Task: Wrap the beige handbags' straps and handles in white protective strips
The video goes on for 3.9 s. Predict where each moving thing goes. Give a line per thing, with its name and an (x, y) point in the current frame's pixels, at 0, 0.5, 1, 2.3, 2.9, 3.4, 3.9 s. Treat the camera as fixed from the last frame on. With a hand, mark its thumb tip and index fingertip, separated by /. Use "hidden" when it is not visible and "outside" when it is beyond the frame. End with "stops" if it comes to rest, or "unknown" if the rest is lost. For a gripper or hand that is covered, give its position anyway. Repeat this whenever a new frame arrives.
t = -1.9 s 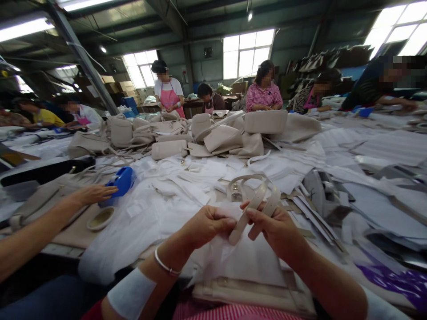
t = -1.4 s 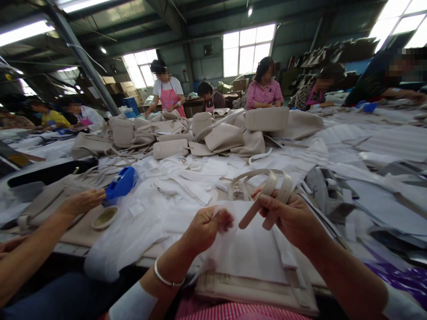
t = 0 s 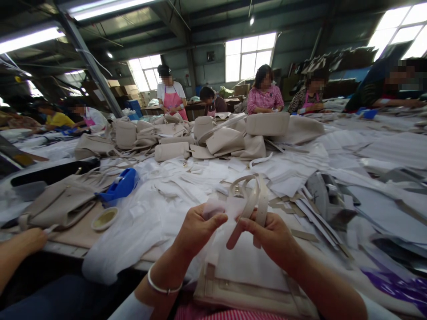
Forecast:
beige handbag with straps: (252, 268) (252, 271) (252, 268) (256, 269) (250, 269) (239, 213) (241, 230)
translucent white protective sleeve: (213, 229) (215, 233) (219, 224) (227, 235) (225, 226) (226, 223) (228, 219)
left hand: (228, 217)/(226, 214) (224, 215)/(233, 215) (231, 215)/(234, 213) (235, 220)/(240, 230) (226, 212)/(229, 214) unknown
right hand: (239, 218)/(233, 233) (241, 215)/(236, 225) (254, 208)/(249, 207) (243, 213)/(240, 221) (243, 210)/(245, 217) (244, 210)/(250, 216) (239, 214)/(241, 218)

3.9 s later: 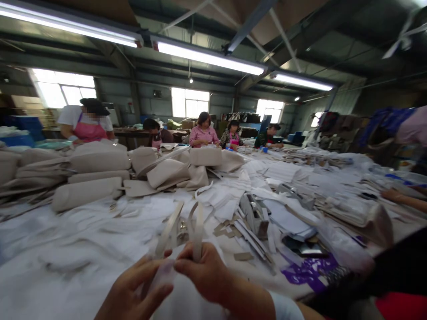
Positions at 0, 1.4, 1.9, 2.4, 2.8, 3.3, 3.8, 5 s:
beige handbag with straps: (177, 289) outside outside outside outside outside outside outside
translucent white protective sleeve: (160, 280) (161, 294) (160, 298) (162, 309) (144, 301) outside outside outside
left hand: (168, 276)/(175, 262) (177, 290)/(176, 297) (175, 286)/(170, 304) (171, 292)/(170, 310) (152, 277)/(150, 272) outside outside (149, 248)/(147, 264)
right hand: (171, 267)/(176, 272) (193, 237)/(182, 248) (187, 238)/(171, 251) (194, 224)/(176, 226) (184, 221)/(171, 222) outside/(47, 312) outside (166, 223)/(155, 235)

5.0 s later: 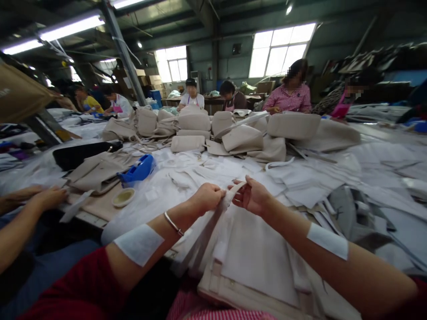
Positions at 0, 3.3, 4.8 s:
beige handbag with straps: (257, 262) (255, 260) (279, 267)
translucent white protective sleeve: (210, 227) (216, 221) (242, 228)
right hand: (242, 179)/(232, 184) (258, 207)/(260, 205) (250, 235)/(240, 232)

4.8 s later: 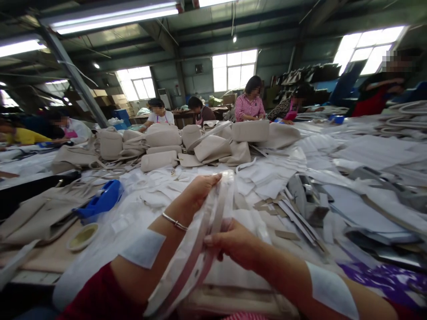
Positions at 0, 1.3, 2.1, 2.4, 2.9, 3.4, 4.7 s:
beige handbag with straps: (237, 262) (236, 263) (239, 265) (239, 266) (237, 270) (230, 267) (245, 273)
translucent white protective sleeve: (204, 236) (261, 176) (244, 187) (235, 182) (248, 198) (274, 202) (240, 208)
left hand: (224, 174)/(226, 184) (237, 223)/(238, 209) (246, 182)/(247, 188) (236, 170)/(240, 175) (237, 158)/(248, 168) unknown
right hand: (208, 240)/(202, 241) (274, 146)/(276, 146) (245, 181)/(236, 182) (232, 207)/(228, 213) (243, 214)/(240, 222) (293, 261)/(284, 270) (242, 242)/(241, 253)

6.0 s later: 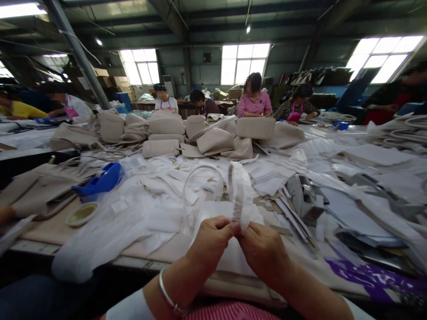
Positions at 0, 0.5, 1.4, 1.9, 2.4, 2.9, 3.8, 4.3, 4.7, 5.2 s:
beige handbag with straps: (234, 262) (232, 262) (234, 262) (237, 261) (237, 261) (239, 262) (239, 258) (234, 252) (233, 248) (233, 241)
translucent white protective sleeve: (240, 197) (242, 205) (241, 211) (236, 212) (244, 216) (245, 219) (240, 212) (239, 204) (236, 201) (234, 202)
left hand: (240, 223)/(238, 236) (245, 243)/(244, 253) (242, 248)/(241, 255) (238, 232)/(242, 242) (246, 237)/(241, 246) (246, 244)/(251, 251) (244, 231)/(237, 238) (245, 210)/(237, 218) (239, 202)/(233, 213) (239, 199)/(234, 208)
right hand: (238, 233)/(238, 242) (241, 235)/(246, 243) (240, 234)/(243, 243) (243, 236)/(245, 245) (239, 237)/(244, 247) (250, 227)/(251, 240) (241, 217)/(248, 225) (242, 207)/(250, 222) (235, 208)/(239, 214) (255, 205)/(251, 206)

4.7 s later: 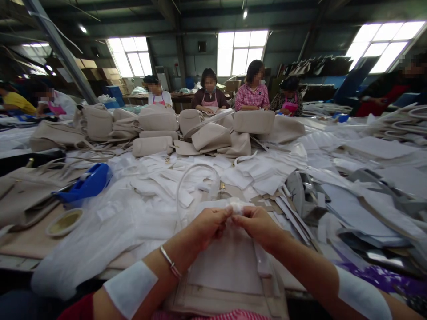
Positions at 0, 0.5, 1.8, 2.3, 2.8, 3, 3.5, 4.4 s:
beige handbag with straps: (230, 265) (231, 256) (230, 280) (213, 268) (208, 263) (206, 262) (207, 263) (210, 260)
translucent white protective sleeve: (234, 208) (231, 209) (229, 233) (235, 248) (232, 247) (232, 243) (231, 245) (235, 247)
left hand: (236, 210)/(230, 222) (237, 206)/(232, 215) (241, 228)/(238, 232) (236, 266)/(236, 279) (242, 267)/(236, 275) (243, 267)/(239, 268) (245, 272)/(237, 265) (254, 276)/(241, 279)
right hand: (232, 217)/(237, 223) (255, 212)/(251, 212) (260, 274)/(272, 285) (249, 281)/(253, 296) (247, 273)/(252, 295) (238, 247)/(241, 240) (234, 242)/(234, 227) (239, 233)/(245, 238)

